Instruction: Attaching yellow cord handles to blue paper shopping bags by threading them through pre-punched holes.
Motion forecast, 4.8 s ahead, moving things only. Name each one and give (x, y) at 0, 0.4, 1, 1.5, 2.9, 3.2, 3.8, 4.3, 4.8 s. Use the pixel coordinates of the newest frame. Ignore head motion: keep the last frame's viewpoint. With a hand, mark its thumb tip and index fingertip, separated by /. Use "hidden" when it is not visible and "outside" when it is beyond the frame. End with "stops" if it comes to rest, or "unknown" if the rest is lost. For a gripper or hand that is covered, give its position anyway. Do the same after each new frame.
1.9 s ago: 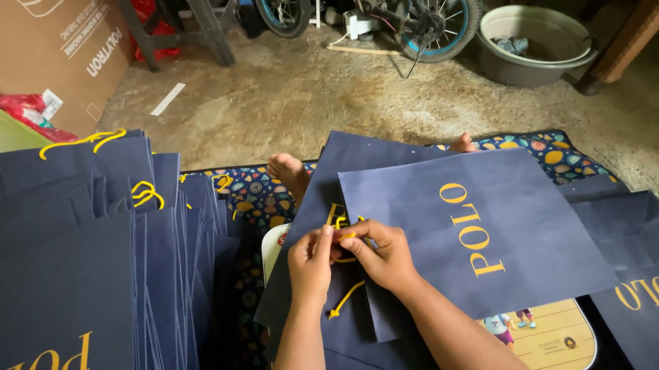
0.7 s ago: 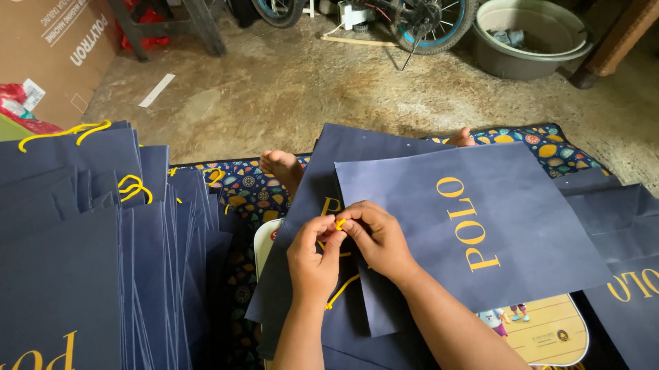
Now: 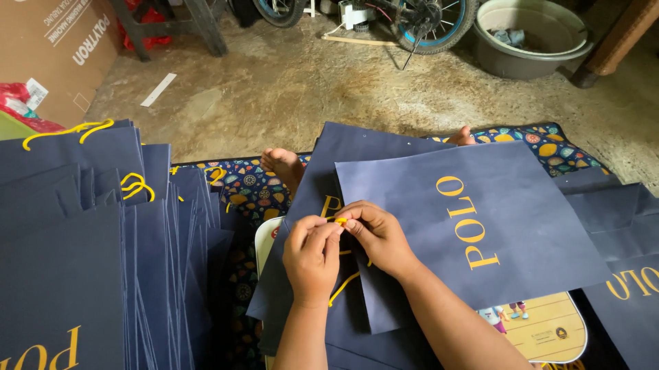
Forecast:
left hand: (338, 223)/(340, 227) (336, 223)/(332, 229) (339, 232)/(337, 236) (336, 225)/(331, 231) (334, 229)/(330, 235) (336, 229)/(332, 236) (323, 224)/(323, 231) (349, 230)/(338, 237) (349, 239)/(342, 247)

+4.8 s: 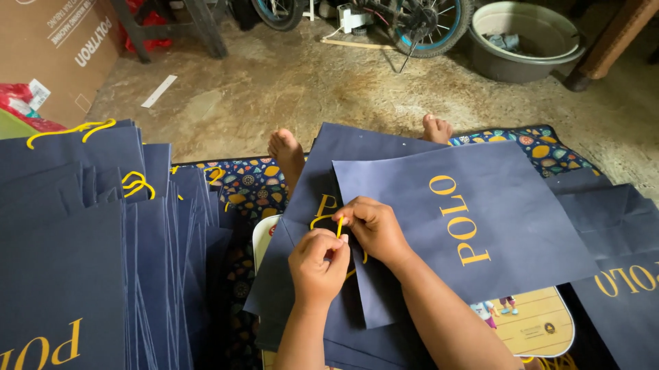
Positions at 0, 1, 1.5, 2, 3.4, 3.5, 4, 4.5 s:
knotted yellow cord handle: (339, 226) (331, 225) (335, 226) (337, 224) (329, 219) (325, 232) (329, 239) (334, 246)
left hand: (345, 238)/(338, 245) (335, 225)/(333, 221) (336, 225)/(334, 224) (337, 227)/(324, 205) (341, 227)/(327, 211) (343, 226)/(338, 215) (341, 230)/(349, 234) (348, 236)/(350, 244)
right hand: (347, 219)/(338, 219) (335, 230)/(333, 226) (339, 225)/(337, 224) (336, 233)/(330, 215) (337, 226)/(335, 230) (337, 229)/(337, 232) (334, 224)/(340, 233) (334, 221)/(341, 231)

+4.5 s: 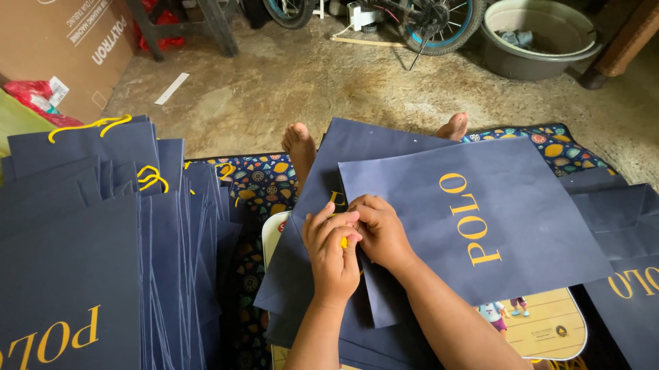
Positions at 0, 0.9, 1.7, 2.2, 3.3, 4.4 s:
blue POLO bag with yellow handles: (472, 225) (472, 225) (472, 225) (472, 225) (465, 224) (491, 252)
knotted yellow cord handle: (344, 243) (343, 215) (345, 222) (340, 224) (302, 233) (324, 260)
left hand: (358, 233)/(360, 241) (340, 223)/(335, 212) (343, 221)/(346, 221) (335, 228)/(322, 222) (267, 223)/(277, 199) (323, 269)/(308, 235)
right hand: (344, 218)/(351, 228) (353, 212)/(353, 213) (349, 221)/(346, 220) (382, 192)/(378, 181) (365, 210)/(366, 212) (391, 213)/(386, 203)

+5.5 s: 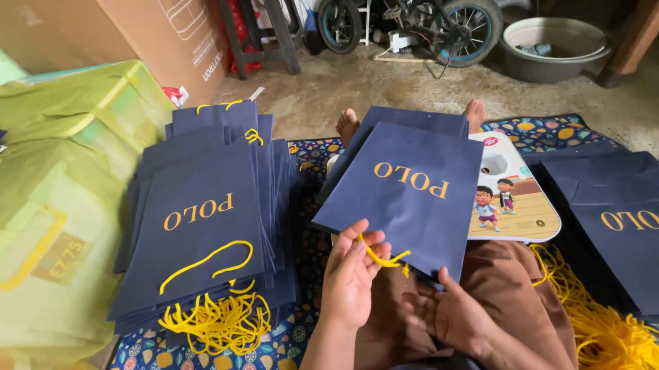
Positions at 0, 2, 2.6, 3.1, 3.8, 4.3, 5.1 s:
blue POLO bag with yellow handles: (404, 195) hidden hidden hidden (186, 219) stops
stack of blue paper bags: (412, 121) (412, 121) (412, 121) (451, 132) (446, 123) (425, 154) (471, 157)
blue POLO bag without handles: hidden (370, 160) (370, 160) (399, 171) (400, 162) (374, 166) (438, 178)
yellow cord: hidden (527, 238) (540, 273) (585, 225) (500, 170) (504, 168) hidden
left hand: (361, 246)/(365, 225) (367, 291)/(354, 262) (459, 266)/(461, 244) (439, 266)/(446, 249) (449, 239)/(457, 218) (373, 258)/(371, 242) (376, 270)/(382, 260)
right hand: (445, 270)/(416, 291) (526, 241)/(521, 230) (555, 274)/(551, 272) (600, 224)/(587, 223) (521, 170)/(512, 172) (518, 172)/(506, 175) (520, 185)/(539, 162)

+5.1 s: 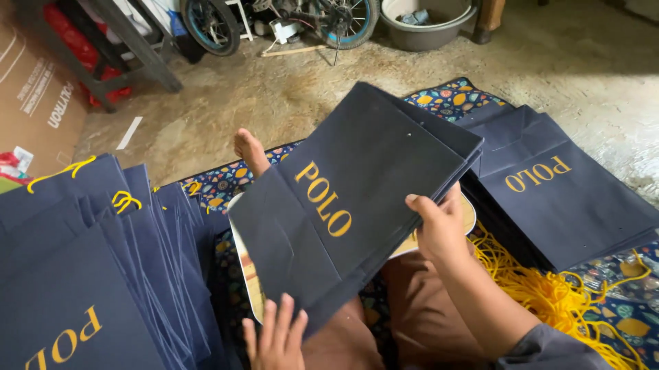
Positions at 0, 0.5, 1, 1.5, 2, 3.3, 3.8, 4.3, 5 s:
stack of blue paper bags: (350, 206) (352, 211) (290, 233) (284, 249) (307, 218) (293, 250) stops
blue POLO bag without handles: (340, 203) (329, 215) (269, 234) (280, 242) (303, 206) (306, 206) (310, 205) stops
yellow cord: hidden hidden (385, 282) (420, 240) (405, 261) (393, 195) (389, 208) (380, 210) (380, 207)
left hand: (301, 327)/(304, 314) (329, 314)/(346, 299) (264, 311)/(264, 293) (251, 293)/(234, 269) (247, 233)/(234, 220) (263, 281)/(224, 281) (256, 277)/(220, 262) (268, 268)/(217, 271) (269, 270)/(243, 266)
right hand: (416, 203)/(428, 173) (388, 291)/(418, 256) (374, 305)/(378, 292) (420, 235)/(419, 230) (398, 281)/(404, 266) (389, 181)/(384, 179) (415, 228)/(418, 216) (411, 223)/(413, 218) (410, 227)/(412, 220)

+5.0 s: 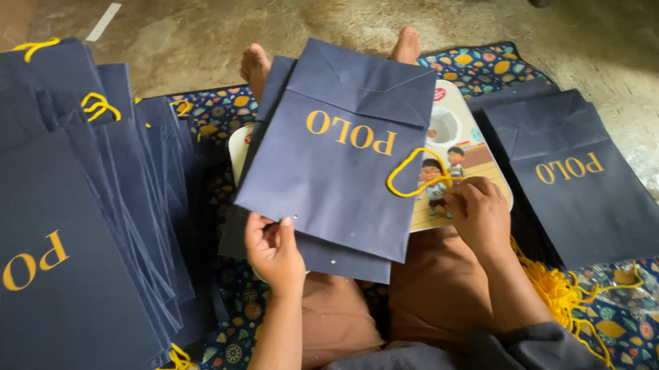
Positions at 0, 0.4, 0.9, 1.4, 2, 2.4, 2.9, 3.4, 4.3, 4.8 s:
blue POLO bag without handles: (340, 149) (342, 145) (339, 145) (341, 149) (351, 154) (347, 153) (352, 153) (351, 152) (348, 148) (359, 153)
yellow cord: (417, 173) (424, 179) (424, 179) (424, 179) (424, 179) (424, 179) (424, 179) (424, 179) (415, 181) (416, 187)
left hand: (287, 220)/(257, 209) (289, 221)/(267, 208) (291, 224)/(265, 210) (293, 225)/(265, 211) (291, 225)/(259, 212) (290, 226)/(248, 216) (293, 225)/(255, 213) (288, 223)/(245, 211) (291, 223)/(284, 223) (290, 225)/(271, 209)
right hand: (448, 201)/(454, 193) (350, 222)/(349, 220) (299, 213)/(307, 213) (303, 214)/(313, 210) (299, 224)/(303, 223) (488, 176)/(492, 177) (463, 189)/(468, 174) (351, 198)/(350, 194) (307, 213)/(303, 212) (307, 207)/(307, 184)

